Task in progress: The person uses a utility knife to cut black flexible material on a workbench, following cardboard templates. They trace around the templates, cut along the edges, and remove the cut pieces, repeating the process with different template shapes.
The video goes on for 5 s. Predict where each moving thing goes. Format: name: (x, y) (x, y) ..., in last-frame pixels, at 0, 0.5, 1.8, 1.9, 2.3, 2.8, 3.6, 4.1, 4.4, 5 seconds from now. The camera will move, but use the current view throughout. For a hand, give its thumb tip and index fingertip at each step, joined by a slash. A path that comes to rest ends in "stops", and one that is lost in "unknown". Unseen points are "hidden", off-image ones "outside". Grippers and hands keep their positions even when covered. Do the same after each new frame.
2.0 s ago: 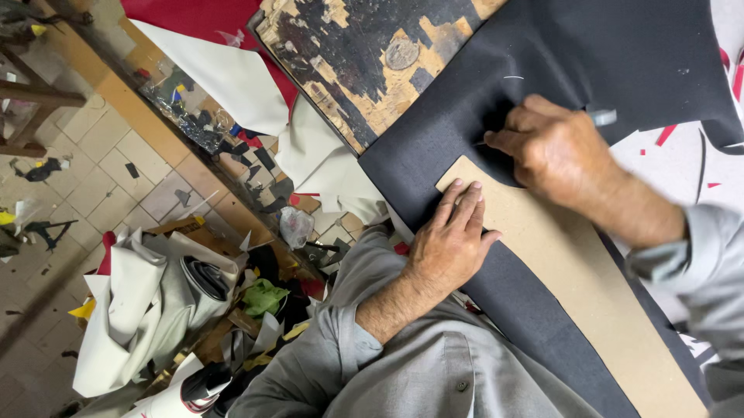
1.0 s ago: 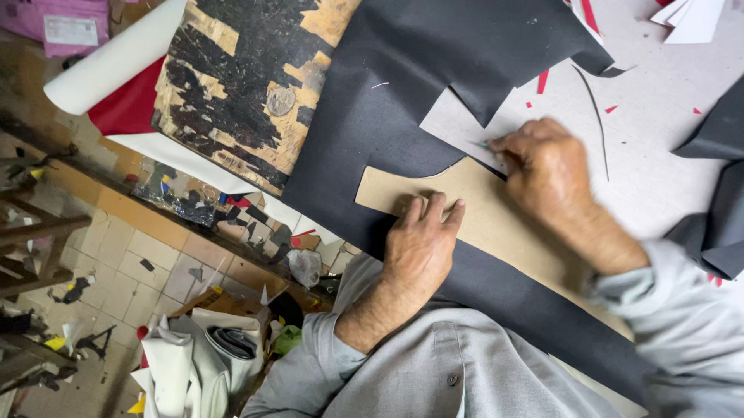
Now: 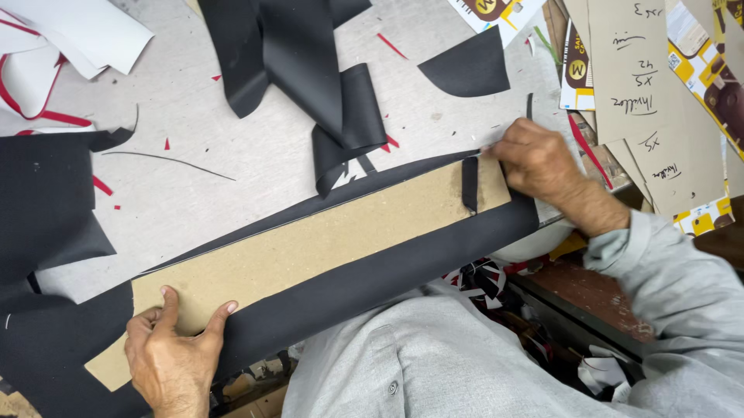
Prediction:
teal utility knife: (511, 154) (514, 167) (538, 220) (439, 244) (210, 338) (195, 343) (395, 250) (613, 196) (602, 179) (467, 224)
left hand: (234, 311)/(174, 298) (453, 199)/(478, 170) (215, 300)/(230, 278) (145, 330)/(181, 300) (192, 295)/(215, 280) (210, 286)/(220, 271) (322, 247)/(371, 211) (279, 247)/(347, 227) (289, 242)/(348, 224) (381, 220)/(437, 182)
right hand: (503, 149)/(490, 150) (510, 174)/(515, 156) (537, 234)/(530, 208) (444, 253)/(432, 237) (188, 350)/(160, 355) (174, 369)/(137, 366) (371, 262)/(349, 256) (588, 199)/(564, 190) (585, 187)/(575, 180) (432, 233)/(420, 229)

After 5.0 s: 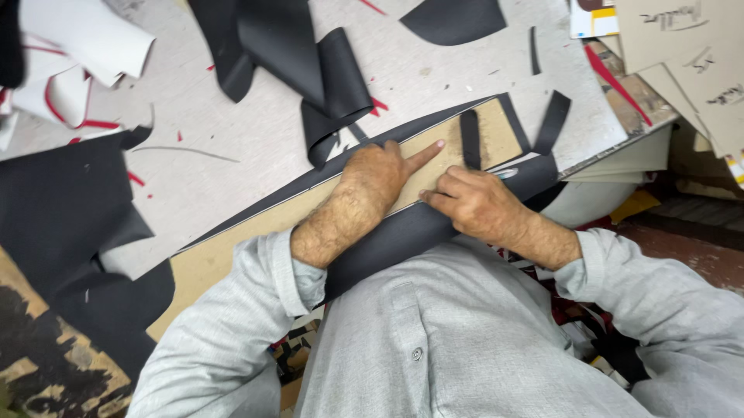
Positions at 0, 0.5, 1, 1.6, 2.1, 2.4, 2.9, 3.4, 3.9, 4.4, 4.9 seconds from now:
teal utility knife: (477, 183) (661, 133) (522, 125) (702, 126) outside (732, 176) (523, 113) (650, 71) (327, 70) (586, 131) (544, 39)
long tan cardboard template: (331, 203) (331, 203) (310, 212) (416, 154) outside outside outside stops
long black leather panel with curved notch: hidden hidden hidden (341, 211) (341, 211) (341, 211) (341, 215) (378, 166) (374, 185) stops
long tapered black leather panel: (291, 58) (291, 58) (291, 58) (291, 58) (291, 58) (291, 58) (291, 58) (291, 58) (223, 23) (211, 177) (342, 127)
left hand: (389, 189)/(442, 143) (378, 185)/(439, 146) (371, 178)/(414, 136) (318, 241)/(246, 232) (325, 235)/(282, 211) (322, 229)/(281, 202) (295, 272)/(279, 242) (181, 254)/(187, 249) (326, 138)/(302, 101) (229, 255)/(243, 240) (190, 238)/(193, 226)
right hand: (440, 197)/(426, 193) (611, 127)/(594, 122) (492, 152)/(513, 112) (676, 120)/(687, 114) outside outside (484, 137)/(504, 115) (607, 82)/(603, 73) (319, 89)/(325, 28) (488, 99)/(565, 9) (504, 63)/outside

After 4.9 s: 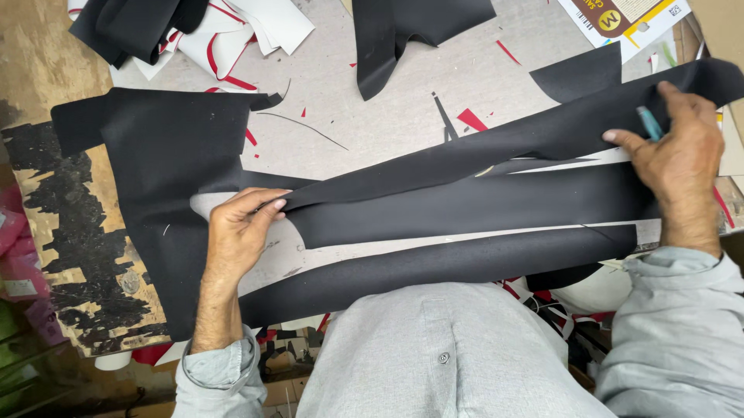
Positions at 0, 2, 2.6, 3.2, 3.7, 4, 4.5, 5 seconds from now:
teal utility knife: (651, 124) hidden hidden (466, 192) (632, 68) (609, 84) (610, 133) (612, 183)
large black leather sheet: (169, 157) (169, 157) (169, 157) (169, 157) (169, 157) (181, 169) (179, 164) (184, 161)
long black leather panel with curved notch: (465, 211) hidden (424, 250) outside outside stops
quarter-round black leather scrap: (581, 73) (581, 73) (581, 73) (581, 73) (576, 80) (564, 86) hidden hidden
thin black leather strip: (507, 166) (507, 166) (507, 166) (469, 178) (583, 74) (578, 75) (678, 249) hidden
left hand: (280, 203)/(286, 193) (298, 209)/(284, 187) (393, 267)/(402, 216) outside (182, 198)/(95, 211) (200, 256)/(131, 269) (197, 256)/(140, 273) (173, 251)/(164, 250)

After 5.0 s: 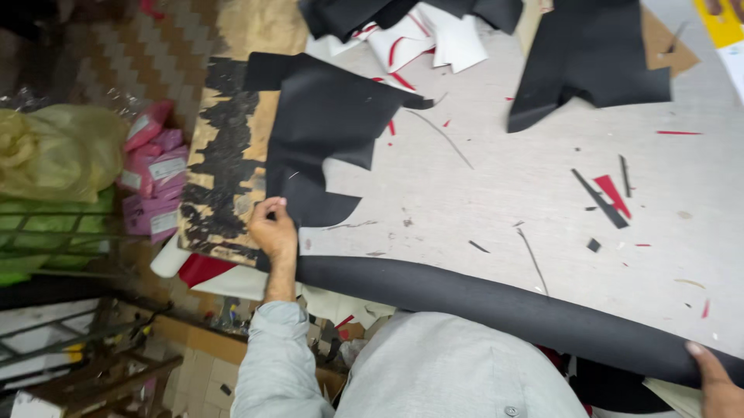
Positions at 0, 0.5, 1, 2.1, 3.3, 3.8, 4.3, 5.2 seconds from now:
teal utility knife: (736, 309) (719, 361) outside outside (592, 20) (611, 174) (584, 268) (583, 267)
large black leather sheet: (320, 128) (321, 127) (339, 126) stops
irregular black leather offcut: (587, 58) (587, 58) (587, 58) (580, 221) (610, 170) stops
small cardboard template with red writing: (544, 2) (544, 2) (544, 2) (544, 2) (553, 34) (544, 188) (543, 206) (543, 211)
left hand: (281, 194)/(275, 191) (280, 183)/(276, 183) (387, 202)/(368, 170) (457, 217)/(462, 199) (461, 247)/(459, 219) (466, 246)/(437, 188) (479, 243)/(476, 217) (493, 254)/(497, 228)
right hand: (691, 335)/(702, 324) (686, 339)/(708, 338) outside (702, 170)/(694, 170) (521, 69)/(595, 19) (576, 188)/(571, 170) (578, 254)/(589, 237) (592, 263)/(590, 244)

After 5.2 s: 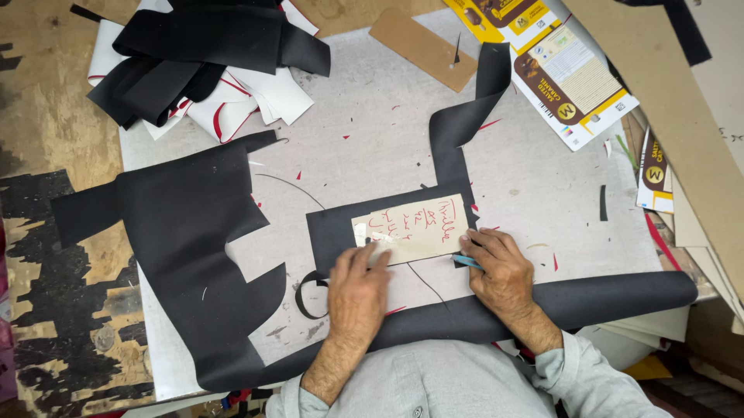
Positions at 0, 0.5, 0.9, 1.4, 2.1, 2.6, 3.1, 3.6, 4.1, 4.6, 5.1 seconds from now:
teal utility knife: (467, 261) (514, 128) (381, 215) (363, 166) (406, 207) (511, 197) (475, 226) (511, 298) (410, 263) (534, 245) (488, 118)
irregular black leather offcut: (451, 180) (451, 180) (451, 180) (451, 180) (451, 180) (451, 180) (451, 180) (451, 180) (451, 180) (451, 180) (456, 146)
small cardboard template with red writing: (412, 231) (415, 231) (415, 231) (415, 231) (415, 231) (415, 231) (415, 231) (415, 231) (415, 231) (431, 225) (432, 241)
left hand: (392, 279)/(387, 253) (462, 325)/(437, 257) (472, 322)/(447, 260) (471, 323)/(445, 262) (462, 325)/(437, 266) (420, 260)/(433, 234) (411, 244)/(444, 217) (409, 227)/(439, 213) (423, 220)/(436, 211) (413, 230)/(425, 197) (416, 241)/(427, 209)
right hand: (473, 254)/(464, 239) (513, 150)/(511, 132) (390, 244)/(371, 255) (378, 198)/(358, 209) (399, 214)/(383, 209) (514, 203)/(509, 196) (470, 227)/(473, 207) (505, 302)/(493, 287) (391, 271)/(377, 268) (547, 249)/(534, 237) (461, 143)/(490, 98)

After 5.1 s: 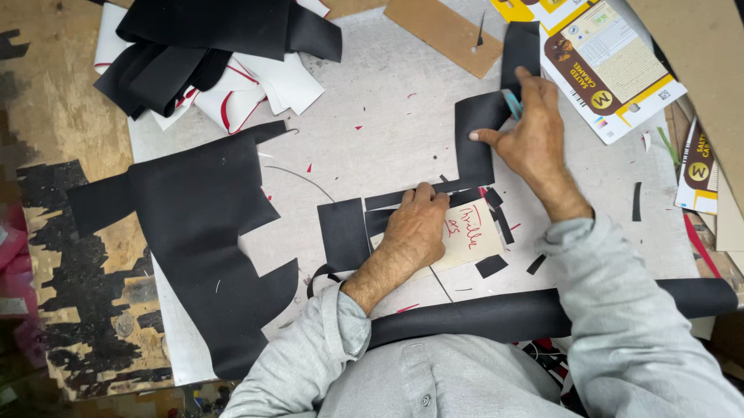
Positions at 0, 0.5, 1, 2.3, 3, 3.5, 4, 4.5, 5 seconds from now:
teal utility knife: (513, 106) (519, 118) (567, 256) (451, 248) (269, 323) (384, 267) (363, 262) (575, 268) (528, 243)
large black leather sheet: (198, 209) (198, 209) (198, 209) (198, 209) (219, 224) (214, 214) (282, 253) (456, 240) (459, 256)
irregular black leather offcut: (477, 139) (495, 117) (518, 266) (432, 324) (432, 324) (432, 324) (432, 324) (432, 324) hidden
small cardboard template with red writing: (448, 237) (387, 146) (371, 152) (349, 143) stops
rectangular black leather piece: (389, 217) (407, 171) (358, 164) stops
left hand: (431, 236)/(442, 202) (416, 191)/(436, 162) (371, 202)/(346, 148) (266, 350)/(214, 345) (263, 354)/(230, 370) (256, 313)/(223, 306) (353, 362)/(356, 305) (322, 242)/(333, 231) (326, 270)/(272, 265)
right hand: (482, 133)/(517, 83) (493, 130)/(506, 121) (532, 271)/(539, 261) (470, 268)/(446, 252) (278, 337)/(237, 340) (386, 284)/(375, 266) (336, 282)/(322, 253) (519, 299)/(505, 202) (504, 266)/(521, 251)

